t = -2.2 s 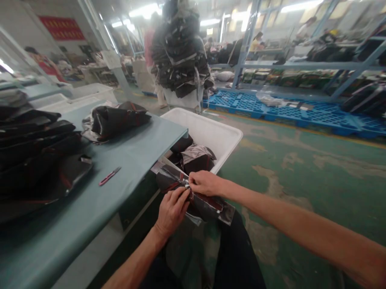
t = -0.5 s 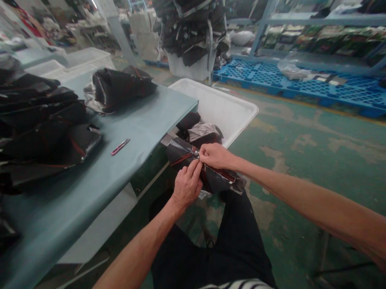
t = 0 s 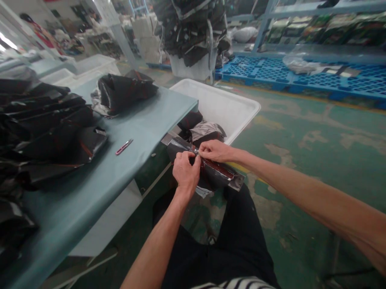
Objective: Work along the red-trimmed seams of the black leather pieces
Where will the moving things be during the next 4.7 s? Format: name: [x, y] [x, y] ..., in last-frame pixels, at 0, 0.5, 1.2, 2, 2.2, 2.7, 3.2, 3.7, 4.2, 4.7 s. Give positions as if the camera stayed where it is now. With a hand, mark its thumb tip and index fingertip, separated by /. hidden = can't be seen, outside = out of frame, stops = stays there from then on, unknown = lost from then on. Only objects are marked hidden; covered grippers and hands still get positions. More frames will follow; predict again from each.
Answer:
left hand: [197, 156]/[194, 157] [197, 157]/[195, 156] [194, 158]/[187, 161] [195, 156]/[195, 157] stops

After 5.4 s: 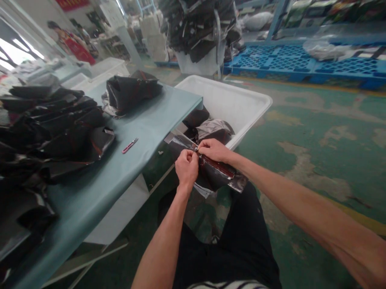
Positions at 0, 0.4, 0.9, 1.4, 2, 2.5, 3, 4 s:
black leather piece with red trim: [205, 165] [204, 165] [204, 166] [206, 165] [206, 167] [205, 165] [204, 164] [201, 158]

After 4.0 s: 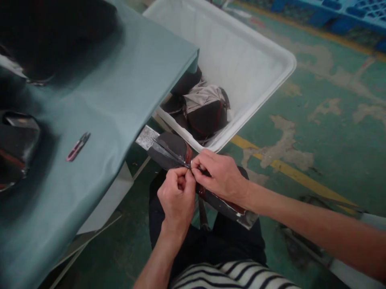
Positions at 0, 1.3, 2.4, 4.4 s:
black leather piece with red trim: [197, 178] [204, 186] [200, 189] [200, 183]
left hand: [185, 173]/[186, 177] [184, 172]/[185, 172] [181, 173]/[185, 175] [182, 171]/[185, 168]

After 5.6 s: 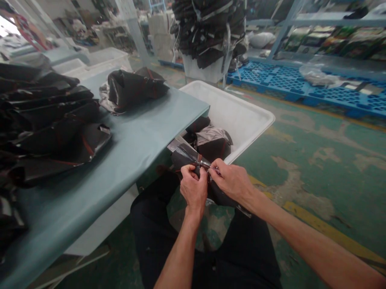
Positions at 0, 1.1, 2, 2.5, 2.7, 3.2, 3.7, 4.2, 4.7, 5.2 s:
red thread snips: [211, 168] [208, 165] [209, 166] [207, 165] [207, 165] stops
left hand: [200, 169]/[194, 169] [199, 168]/[194, 169] [198, 167]/[192, 157] [198, 167]/[193, 157] [198, 167]/[193, 157] [198, 168]/[193, 158] [199, 168]/[193, 158] [198, 168]/[191, 162] [197, 166]/[182, 162] [199, 166]/[184, 161]
right hand: [212, 169]/[213, 169] [208, 168]/[210, 169] [209, 167]/[210, 167] [209, 166]/[210, 167] [208, 167]/[210, 167] [206, 165]/[208, 166] [207, 166]/[210, 166] [207, 166]/[209, 166] [207, 167]/[209, 167] [205, 164]/[208, 166]

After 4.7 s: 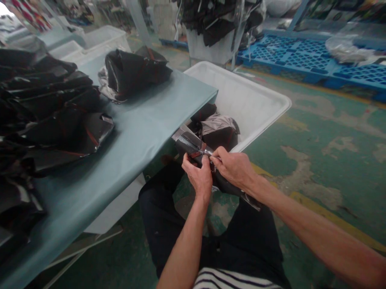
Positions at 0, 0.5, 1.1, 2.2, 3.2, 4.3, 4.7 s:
red thread snips: [212, 156] [211, 155] [208, 153] [212, 155] [215, 153] [213, 154] [229, 134]
left hand: [203, 156]/[187, 152] [204, 157]/[188, 151] [203, 157]/[191, 151] [203, 156]/[190, 151] [203, 158]/[183, 155] [202, 157]/[197, 151] [203, 157]/[198, 151]
right hand: [213, 158]/[215, 158] [211, 155]/[214, 156] [209, 155]/[212, 154] [212, 156]/[214, 157] [211, 152]/[213, 154] [210, 154]/[213, 156] [221, 141]/[219, 143]

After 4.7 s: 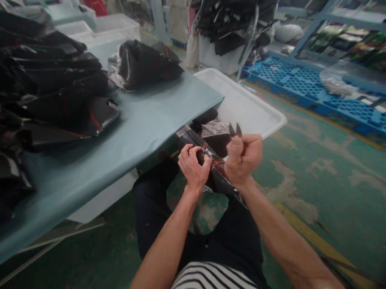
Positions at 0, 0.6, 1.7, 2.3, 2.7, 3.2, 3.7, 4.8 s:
red thread snips: [235, 136] [214, 150] [212, 146] stops
right hand: [228, 141]/[224, 144] [206, 151]/[205, 153] [207, 148]/[210, 153] [206, 149]/[207, 152] [207, 149]/[210, 152] [206, 149]/[211, 153] [206, 149]/[208, 152] [207, 149]/[208, 150]

